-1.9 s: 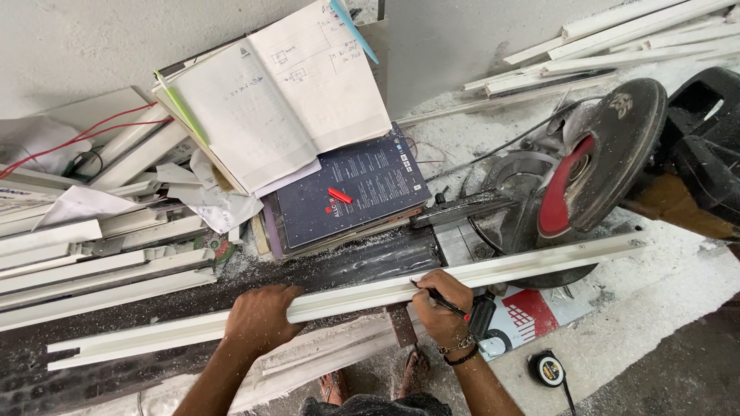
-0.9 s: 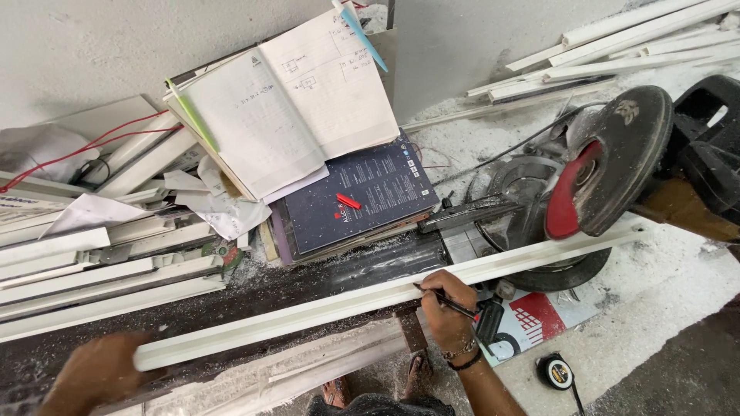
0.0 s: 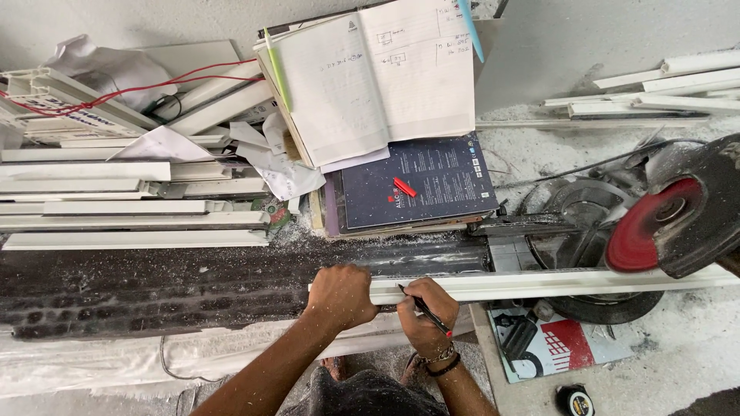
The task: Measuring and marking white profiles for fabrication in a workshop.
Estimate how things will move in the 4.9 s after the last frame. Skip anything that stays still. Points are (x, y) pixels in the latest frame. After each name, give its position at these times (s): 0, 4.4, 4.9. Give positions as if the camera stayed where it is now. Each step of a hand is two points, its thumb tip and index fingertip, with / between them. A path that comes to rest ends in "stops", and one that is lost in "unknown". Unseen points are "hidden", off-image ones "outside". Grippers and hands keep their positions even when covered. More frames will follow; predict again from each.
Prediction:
black marker with red end: (425, 311) hidden outside
right hand: (407, 295)/(405, 293) outside outside

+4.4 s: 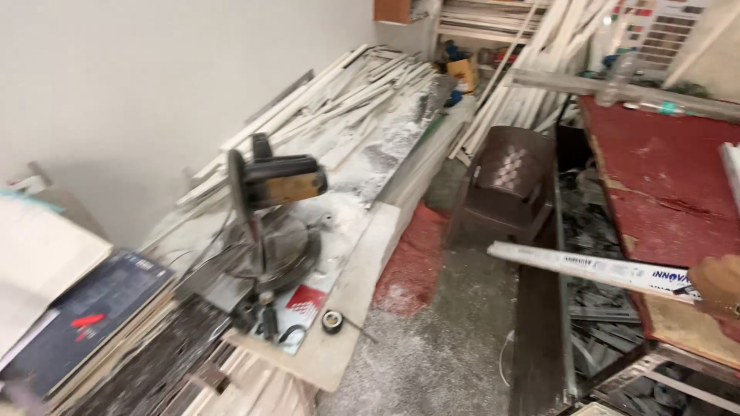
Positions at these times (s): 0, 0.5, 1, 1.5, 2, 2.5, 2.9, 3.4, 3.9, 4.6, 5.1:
white PVC profile with printed film: (659, 277) (448, 402) outside outside (76, 405) (105, 365) (102, 379) (110, 382) (101, 385) (75, 412) outside
black marker with red end: hidden (410, 413) (312, 350) (329, 245) (246, 166) (248, 169) (252, 183) (251, 195) (250, 196) (258, 191) (257, 191)
miter saw head with handle: (266, 183) (266, 183) (266, 183) (266, 183) (263, 184) (271, 188) (276, 196) stops
right hand: (683, 310)/(693, 291) outside/(433, 413) (313, 369)/(331, 347) (315, 234)/(302, 246) (222, 157)/(238, 151) (221, 172)/(249, 167) (230, 178)/(250, 174) (232, 188)/(249, 183) (232, 189)/(248, 184) (240, 187)/(254, 181) (241, 184)/(254, 181)

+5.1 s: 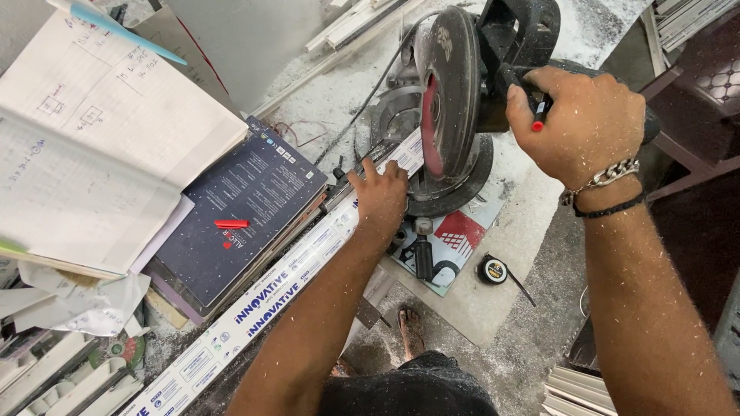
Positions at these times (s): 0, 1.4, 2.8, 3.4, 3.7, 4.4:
white PVC profile with printed film: (245, 326) (200, 357) (195, 359) stops
black marker with red end: (541, 113) (535, 127) (522, 152) (508, 175) (505, 181) (570, 49)
miter saw head with handle: (488, 87) (477, 92) (475, 103) (471, 115) (468, 116) (494, 62)
right hand: (517, 93)/(533, 86) (513, 106)/(524, 100) (502, 124)/(515, 123) (493, 150)/(503, 140) (490, 155)/(501, 146) (554, 56)/(551, 66)

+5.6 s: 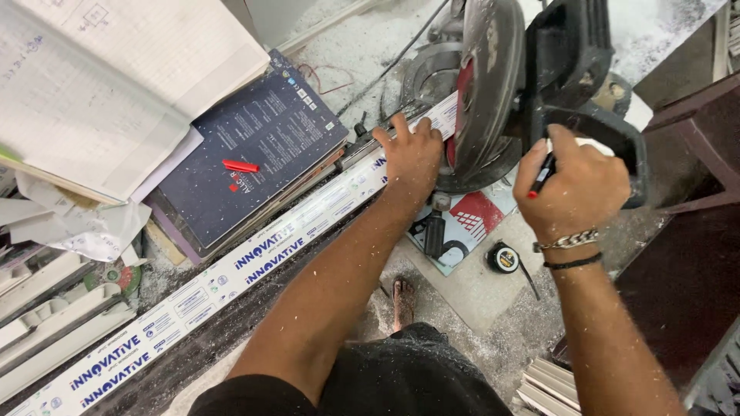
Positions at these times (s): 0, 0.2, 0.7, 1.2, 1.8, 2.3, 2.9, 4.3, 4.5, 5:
white PVC profile with printed film: (199, 300) (204, 305) (144, 359) outside (134, 388) (155, 371) (111, 400) outside outside outside
black marker with red end: (542, 173) (593, 122) (516, 255) (447, 305) (349, 256) (289, 225) (235, 264) (372, 203) (372, 206) (371, 214)
black and yellow tape measure: (502, 259) (502, 259) (507, 261) (434, 310) (340, 263) (280, 233) (235, 272) (369, 220) (369, 221) (365, 234)
miter saw head with handle: (530, 87) (582, 85) (524, 57) stops
left hand: (424, 154)/(427, 141) (418, 155)/(421, 139) (278, 290)/(236, 265) (288, 338)/(290, 336) outside outside outside outside/(51, 405) outside/(52, 406) outside/(41, 414)
right hand: (549, 142)/(552, 133) (590, 86)/(597, 80) (498, 251)/(510, 233) (423, 293)/(419, 297) (338, 188)/(336, 185) (277, 244)/(289, 233) (229, 284)/(240, 263) (349, 227)/(358, 219) (349, 227)/(359, 219) (345, 239)/(352, 227)

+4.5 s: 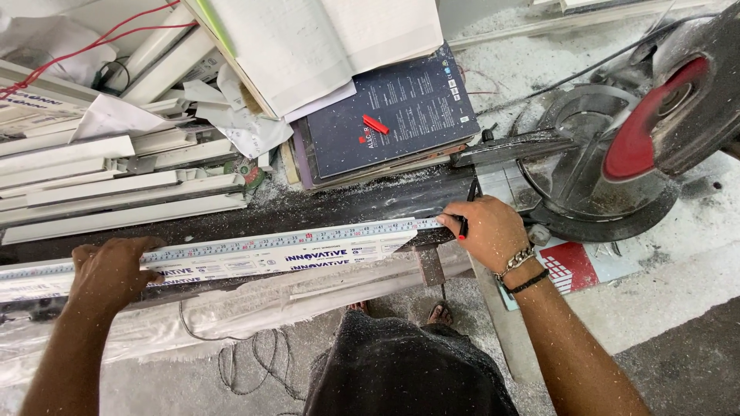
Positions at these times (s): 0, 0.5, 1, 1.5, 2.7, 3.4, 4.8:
white PVC profile with printed film: (148, 270) (129, 273) (132, 274) (176, 263) (173, 270) (168, 268) (165, 268)
black marker with red end: (466, 211) (464, 217) (528, 294) (529, 324) (396, 248) (439, 245) (431, 250)
black and yellow tape measure: (459, 223) (452, 230) (515, 299) (584, 335) stops
left hand: (163, 281)/(163, 251) (170, 272)/(158, 251) (283, 286)/(275, 247) (277, 279)/(258, 247) (315, 272)/(298, 244) (325, 261)/(307, 238) (314, 258)/(305, 239)
right hand: (438, 220)/(448, 219) (432, 228)/(439, 222) (490, 293)/(506, 291) (505, 302)/(514, 301) (395, 248)/(379, 212) (423, 229)/(419, 224) (412, 235)/(410, 235)

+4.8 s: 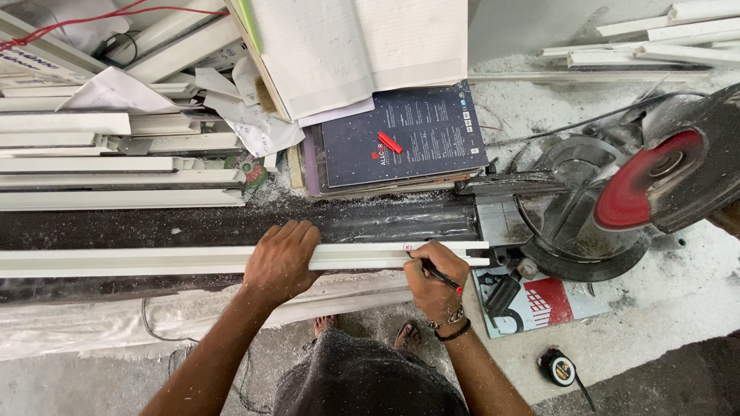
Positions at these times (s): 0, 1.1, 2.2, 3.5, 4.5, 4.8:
white PVC profile with printed film: (162, 261) (376, 257) (403, 259) (525, 260) (516, 262) (523, 246)
black marker with red end: (436, 273) (477, 293) (486, 286) (455, 291) (427, 281) (438, 273)
left hand: (315, 267)/(310, 247) (330, 279)/(306, 253) (352, 272)/(328, 250) (318, 272)/(302, 258) (338, 283)/(308, 261) (364, 275)/(331, 260)
right hand: (419, 256)/(417, 256) (468, 275)/(459, 256) (468, 265)/(467, 262) (438, 272)/(433, 271) (412, 267)/(409, 266) (424, 258)/(421, 255)

